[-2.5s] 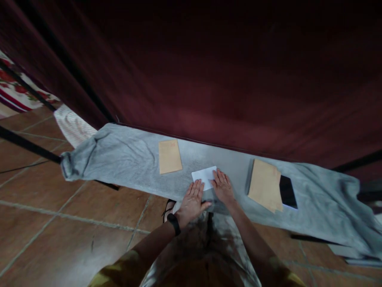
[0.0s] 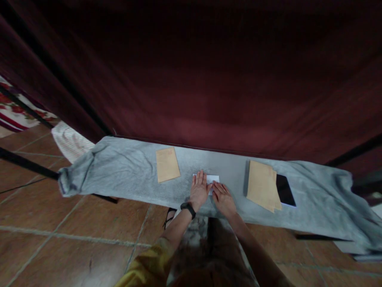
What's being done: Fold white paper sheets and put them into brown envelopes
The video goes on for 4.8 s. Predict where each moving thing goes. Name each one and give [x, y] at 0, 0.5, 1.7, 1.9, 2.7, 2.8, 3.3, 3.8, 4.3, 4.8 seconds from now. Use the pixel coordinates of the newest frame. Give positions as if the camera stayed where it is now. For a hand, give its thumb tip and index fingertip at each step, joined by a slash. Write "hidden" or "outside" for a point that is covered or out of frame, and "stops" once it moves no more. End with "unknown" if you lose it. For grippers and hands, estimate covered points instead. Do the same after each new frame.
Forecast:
left hand: [210, 185]/[206, 175] [211, 187]/[205, 177] [200, 191]/[196, 179] [210, 200]/[207, 186] [205, 207]/[204, 194] [195, 198]/[196, 188] [192, 191]/[192, 193] stops
right hand: [215, 194]/[210, 186] [215, 194]/[211, 187] [212, 189]/[215, 178] [212, 189]/[215, 179] [213, 200]/[212, 189] [213, 200]/[212, 189] [214, 200]/[212, 189] [214, 200]/[212, 189] [204, 191]/[202, 183] [194, 186]/[193, 179]

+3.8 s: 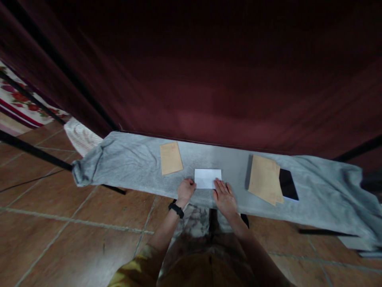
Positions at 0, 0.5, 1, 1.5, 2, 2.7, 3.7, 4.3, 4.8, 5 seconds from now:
left hand: [194, 185]/[194, 186] [194, 185]/[194, 186] [193, 184]/[194, 186] [194, 183]/[194, 185] [194, 185]/[194, 185] [197, 180]/[198, 178] [210, 182]/[202, 171] [212, 185]/[203, 172] [213, 186]/[203, 172] [208, 184]/[200, 172]
right hand: [215, 192]/[214, 182] [205, 183]/[204, 176] [196, 179]/[196, 172] [196, 178]/[196, 171] [202, 178]/[202, 171] [207, 178]/[206, 172] [212, 181]/[211, 173] [217, 184]/[216, 174] stops

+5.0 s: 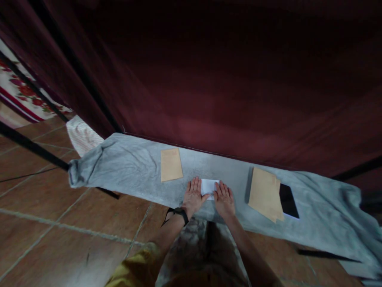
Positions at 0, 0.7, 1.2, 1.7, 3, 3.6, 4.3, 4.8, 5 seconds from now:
left hand: [208, 194]/[200, 181] [209, 199]/[206, 187] [201, 198]/[200, 187] [201, 182]/[204, 179] [211, 200]/[207, 187] [203, 198]/[203, 186] [205, 198]/[201, 186] [217, 206]/[215, 194] [210, 204]/[205, 191]
right hand: [216, 193]/[216, 184] [216, 192]/[217, 183] [209, 194]/[211, 184] [218, 197]/[219, 187] [214, 210]/[214, 197] [208, 193]/[208, 185] [219, 199]/[222, 187] stops

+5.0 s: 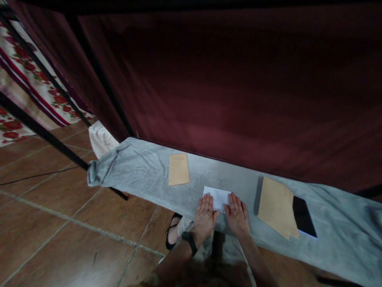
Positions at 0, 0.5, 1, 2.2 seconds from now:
brown envelope: [179, 170] [179, 170] [179, 170] [195, 189]
left hand: [217, 212]/[212, 198] [214, 207]/[210, 194] [175, 187]/[179, 183] [199, 217]/[211, 198]
right hand: [227, 208]/[230, 195] [228, 208]/[230, 196] [227, 208]/[230, 196] [219, 210]/[215, 207]

